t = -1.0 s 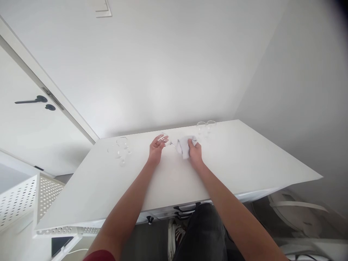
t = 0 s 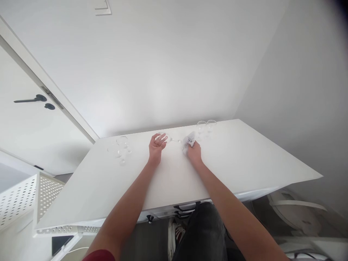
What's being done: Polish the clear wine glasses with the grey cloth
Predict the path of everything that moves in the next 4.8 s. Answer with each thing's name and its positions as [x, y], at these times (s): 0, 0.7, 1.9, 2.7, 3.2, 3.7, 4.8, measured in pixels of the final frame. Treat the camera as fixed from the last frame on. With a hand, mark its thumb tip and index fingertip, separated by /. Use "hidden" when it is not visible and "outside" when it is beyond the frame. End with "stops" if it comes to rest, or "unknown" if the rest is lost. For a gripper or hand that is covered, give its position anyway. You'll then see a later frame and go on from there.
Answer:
grey cloth: [183, 146] [185, 146] hidden [183, 141] [177, 152] hidden [181, 152]
clear wine glass: [165, 139] [171, 144] [173, 144] [170, 140] [170, 142] [168, 141] [183, 138]
left hand: [166, 143]/[160, 135] [176, 151]/[170, 139] [177, 151]/[174, 139] [171, 145]/[167, 135] [168, 142]/[168, 135] [163, 141]/[166, 135] [166, 141]/[158, 133]

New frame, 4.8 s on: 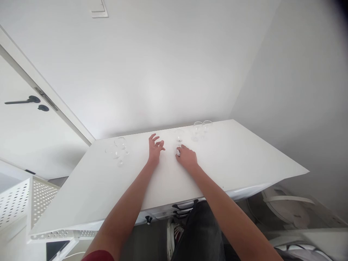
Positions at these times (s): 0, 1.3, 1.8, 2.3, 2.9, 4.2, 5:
grey cloth: [178, 152] [187, 155] [113, 161] [175, 143] [180, 146] [168, 145] [170, 145]
clear wine glass: [179, 138] [208, 131] stops
clear wine glass: [114, 154] [114, 154] [110, 153] [163, 132] [162, 141] [162, 142] [164, 143]
left hand: [163, 141]/[155, 134] [163, 141]/[158, 152] [161, 141]/[157, 152] unknown
right hand: [177, 154]/[177, 151] [185, 154]/[184, 151] [116, 164]/[110, 152] [168, 137]/[170, 139] [183, 138]/[178, 137] [169, 149]/[164, 143] [173, 142]/[168, 144]

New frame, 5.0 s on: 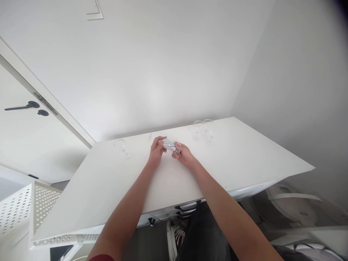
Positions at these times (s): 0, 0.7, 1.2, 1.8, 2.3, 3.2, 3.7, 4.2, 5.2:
grey cloth: [170, 146] [172, 146] [171, 145] [185, 139] [179, 142] [172, 146] [170, 154] [181, 145] [177, 142]
clear wine glass: [165, 144] [166, 144] [166, 144] [180, 137] [174, 145] [162, 140] [165, 139] [162, 138] [175, 142]
left hand: [162, 140]/[165, 139] [164, 142]/[163, 141] [161, 140]/[162, 142] [164, 142]/[166, 139] [171, 148]/[175, 151] [169, 145]/[166, 142] [168, 145]/[168, 144] [165, 143]/[167, 143] [173, 149]/[170, 155]
right hand: [174, 143]/[168, 145] [174, 142]/[170, 144] [170, 147]/[168, 144] [185, 137]/[185, 136] [181, 139]/[179, 137] [174, 148]/[174, 139] [172, 145]/[171, 143] [190, 135]/[185, 138] [176, 144]/[177, 133]

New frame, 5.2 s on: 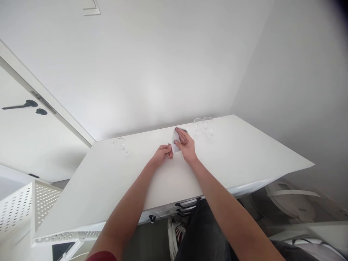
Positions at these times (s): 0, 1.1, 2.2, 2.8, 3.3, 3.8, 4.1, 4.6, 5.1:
grey cloth: [177, 139] [178, 141] [170, 144] [171, 149] [170, 150] [172, 152] [170, 151] [185, 138] [177, 143]
clear wine glass: [175, 140] [177, 144] [170, 139] [167, 138] [166, 140] [165, 140] [164, 139] [161, 137] [168, 142]
left hand: [173, 147]/[170, 153] [179, 152]/[175, 158] [176, 150]/[175, 144] [162, 139]/[170, 138] [162, 139]/[168, 138] [160, 139]/[168, 138] [161, 139]/[167, 138] [158, 137]/[161, 133] [173, 148]/[170, 137]
right hand: [176, 141]/[177, 131] [186, 132]/[179, 138] [173, 143]/[171, 142] [172, 142]/[170, 147] [169, 145]/[169, 150] [169, 147]/[169, 149] [169, 146]/[169, 147] [183, 140]/[185, 137] [175, 144]/[176, 141]

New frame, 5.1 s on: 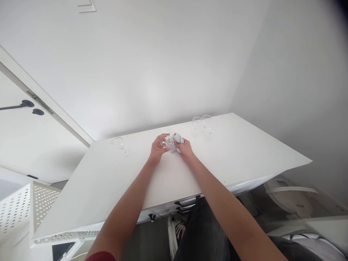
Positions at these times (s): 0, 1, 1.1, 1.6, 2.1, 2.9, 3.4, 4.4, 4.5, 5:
grey cloth: [175, 141] [173, 144] [173, 144] [173, 146] [166, 152] [192, 146] [193, 147] [194, 146] [194, 146] [188, 145]
clear wine glass: [166, 141] [165, 140] [165, 140] [160, 137] [162, 140] [196, 128] stops
left hand: [171, 147]/[168, 136] [169, 145]/[166, 135] [167, 145]/[165, 135] [163, 139]/[160, 133] [165, 140]/[162, 134] [159, 137]/[163, 139] [159, 137]/[163, 141] [161, 137]/[161, 148] stops
right hand: [174, 142]/[175, 140] [171, 145]/[172, 140] [172, 145]/[173, 140] [170, 149]/[172, 148] [169, 157]/[163, 152] [193, 148]/[192, 141] [194, 148]/[195, 142] [194, 148]/[195, 142] [194, 148]/[195, 142] [189, 147]/[189, 142]

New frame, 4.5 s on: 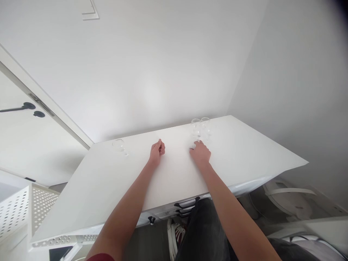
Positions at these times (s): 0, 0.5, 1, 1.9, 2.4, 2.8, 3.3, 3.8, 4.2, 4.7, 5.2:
grey cloth: [193, 148] [188, 147] [119, 167] [178, 143] [177, 139] [177, 139] [172, 141] [166, 153] [174, 147] [176, 142] [174, 143]
clear wine glass: [120, 147] [120, 147] [120, 147] [166, 145] [157, 139] [160, 139] [158, 141] [151, 140] [155, 140] [169, 141] [171, 144]
left hand: [161, 139]/[161, 150] [160, 139]/[158, 150] [154, 140]/[152, 149] [159, 138]/[173, 147] [159, 139]/[163, 140] [161, 140]/[165, 141] [166, 142]/[163, 142] [160, 140]/[156, 139] [159, 140]/[159, 139] [169, 148]/[167, 137] [171, 151]/[168, 140]
right hand: [194, 149]/[194, 144] [189, 148]/[188, 144] [122, 168]/[115, 161] [171, 141]/[171, 138] [181, 134]/[180, 135] [180, 136]/[180, 134] [177, 146]/[177, 136] [172, 148]/[170, 142] [179, 136]/[180, 135] [178, 136]/[182, 138] [174, 149]/[174, 138]

